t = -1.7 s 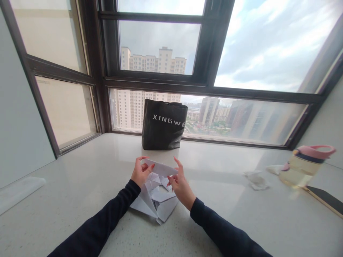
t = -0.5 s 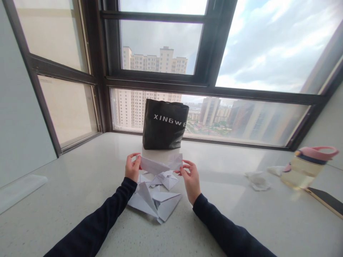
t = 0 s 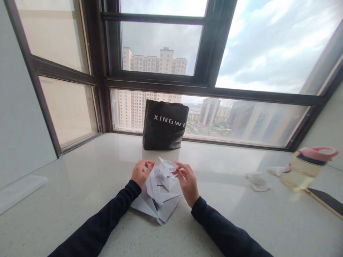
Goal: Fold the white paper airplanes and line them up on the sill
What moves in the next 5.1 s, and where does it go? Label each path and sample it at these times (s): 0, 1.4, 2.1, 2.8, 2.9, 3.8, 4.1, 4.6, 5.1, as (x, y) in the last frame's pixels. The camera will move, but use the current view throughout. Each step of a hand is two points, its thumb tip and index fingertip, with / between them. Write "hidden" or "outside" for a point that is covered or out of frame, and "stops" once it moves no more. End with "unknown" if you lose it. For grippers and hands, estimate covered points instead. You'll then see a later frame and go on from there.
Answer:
square folded white paper: (168, 178) (166, 174) (165, 170) (159, 170) (159, 170) (167, 172) (167, 172) (166, 173) (170, 177)
square folded white paper: hidden hidden hidden hidden hidden hidden (134, 186) (137, 161) hidden
right hand: (178, 171)/(175, 165) (172, 177)/(172, 172) (175, 174)/(170, 166) (171, 181)/(162, 170) (172, 181)/(162, 170) (172, 174)/(171, 174) (173, 172)/(173, 173) (172, 172)/(172, 174) (171, 174)/(169, 175)

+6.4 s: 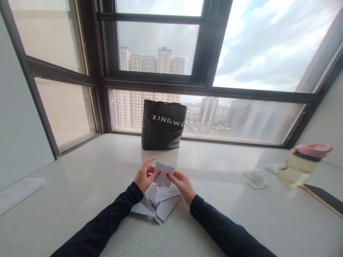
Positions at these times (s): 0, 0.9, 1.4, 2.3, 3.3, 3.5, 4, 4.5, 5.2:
white folded paper boat: (151, 186) (151, 186) (151, 186) hidden hidden hidden hidden (153, 159) (164, 173)
square folded white paper: (163, 173) (145, 160) (146, 161) (147, 162) (188, 164) stops
small white origami piece: hidden (164, 176) (165, 169) (167, 179) (167, 179) (167, 179) (168, 179) (170, 179) (170, 182)
left hand: (160, 173)/(156, 158) (146, 160)/(144, 158) (147, 161)/(145, 159) (148, 161)/(146, 161) (152, 170)/(155, 165) (151, 171)/(155, 166) (156, 182)/(157, 175) (143, 165)/(146, 160) (156, 173)/(159, 169)
right hand: (168, 176)/(165, 176) (166, 184)/(165, 174) (172, 174)/(170, 168) (153, 199)/(147, 192) (193, 164)/(194, 166) (194, 163)/(196, 159) (165, 185)/(164, 172) (165, 181)/(164, 177) (174, 169)/(174, 172)

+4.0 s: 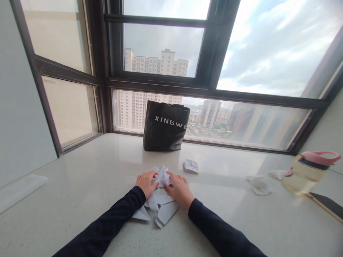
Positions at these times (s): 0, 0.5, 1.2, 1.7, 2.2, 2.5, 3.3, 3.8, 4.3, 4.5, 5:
white folded paper boat: hidden (155, 161) (165, 175) (164, 175) (169, 168) (171, 161) (159, 170) (159, 170) (163, 164) (163, 165) (160, 168)
left hand: (156, 184)/(158, 177) (145, 166)/(147, 162) (157, 175)/(161, 171) (157, 172)/(156, 172) (151, 172)/(149, 171) (150, 177)/(145, 175) (152, 171)/(150, 161) (156, 167)/(152, 162) (157, 177)/(155, 174) (159, 184)/(153, 182) (150, 167)/(149, 163)
right hand: (166, 188)/(166, 175) (166, 183)/(165, 179) (175, 172)/(175, 175) (175, 172)/(175, 175) (179, 170)/(179, 172) (180, 169)/(181, 171) (169, 177)/(170, 180) (168, 178)/(170, 176) (174, 173)/(174, 175) stops

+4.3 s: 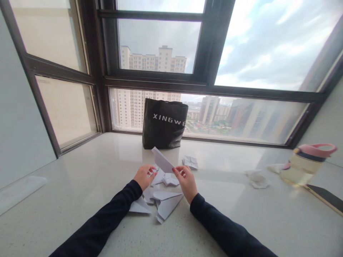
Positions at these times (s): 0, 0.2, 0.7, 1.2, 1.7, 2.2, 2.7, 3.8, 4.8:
white folded paper boat: (163, 161) (163, 162) (160, 165) (161, 165) (160, 168) (160, 167) (181, 164) (193, 172) (193, 172)
white paper airplane: (168, 204) (168, 204) (168, 204) (168, 204) (168, 204) (168, 204) (168, 204) (168, 204) (168, 174)
left hand: (157, 174)/(155, 171) (159, 181)/(153, 179) (150, 164)/(148, 161) (152, 166)/(150, 154) (159, 174)/(159, 170) (159, 172)/(159, 170) (161, 175)/(158, 163) (151, 169)/(155, 166) (163, 177)/(162, 169)
right hand: (174, 169)/(174, 172) (173, 170)/(174, 172) (172, 170)/(173, 172) (174, 170)/(175, 172) (172, 172)/(172, 173) (171, 172)/(172, 166) (191, 165)/(192, 169) (191, 160)/(193, 159) (165, 185)/(167, 173)

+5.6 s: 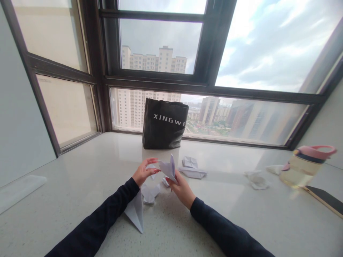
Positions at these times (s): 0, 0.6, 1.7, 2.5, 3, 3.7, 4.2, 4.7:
white paper airplane: (168, 168) (158, 169) (158, 167) (160, 170) (149, 161) (148, 161) (159, 167) (161, 166)
white paper airplane: (135, 212) (135, 212) (135, 212) (135, 212) (129, 215) (158, 165) (161, 172) (163, 173)
left hand: (158, 170)/(156, 162) (162, 178)/(159, 169) unknown
right hand: (166, 179)/(166, 175) (167, 177)/(166, 172) (167, 178)/(165, 172) (169, 175)/(168, 174) (127, 256)/(124, 231) (171, 169)/(172, 163) (170, 173)/(171, 170) (170, 172)/(171, 169)

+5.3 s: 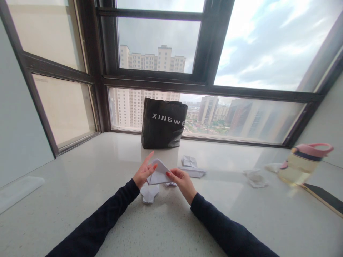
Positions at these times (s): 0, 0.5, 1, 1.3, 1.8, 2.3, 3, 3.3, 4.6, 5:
white paper airplane: (159, 170) (152, 182) (153, 180) (176, 179) (195, 185) stops
white paper airplane: (159, 175) (152, 186) (153, 184) (176, 183) (195, 188) stops
small white origami piece: (170, 184) (170, 184) (170, 184) (170, 184) (170, 184) (170, 184) (167, 180) (164, 181) (164, 172) (164, 173)
left hand: (157, 166)/(154, 154) (157, 168)/(158, 178) (156, 165)/(155, 176) (157, 165)/(163, 166) (153, 165)/(156, 162) (149, 169)/(152, 164) (150, 173)/(151, 166) (150, 177)/(148, 172) (156, 167)/(154, 159) (159, 174)/(159, 165)
right hand: (168, 174)/(166, 177) (161, 182)/(158, 183) (162, 182)/(162, 185) (186, 179)/(189, 184) (201, 184)/(206, 188) (204, 183)/(209, 181) (170, 187)/(168, 185) (168, 190)/(162, 182) (166, 188)/(157, 175) (166, 186)/(158, 175)

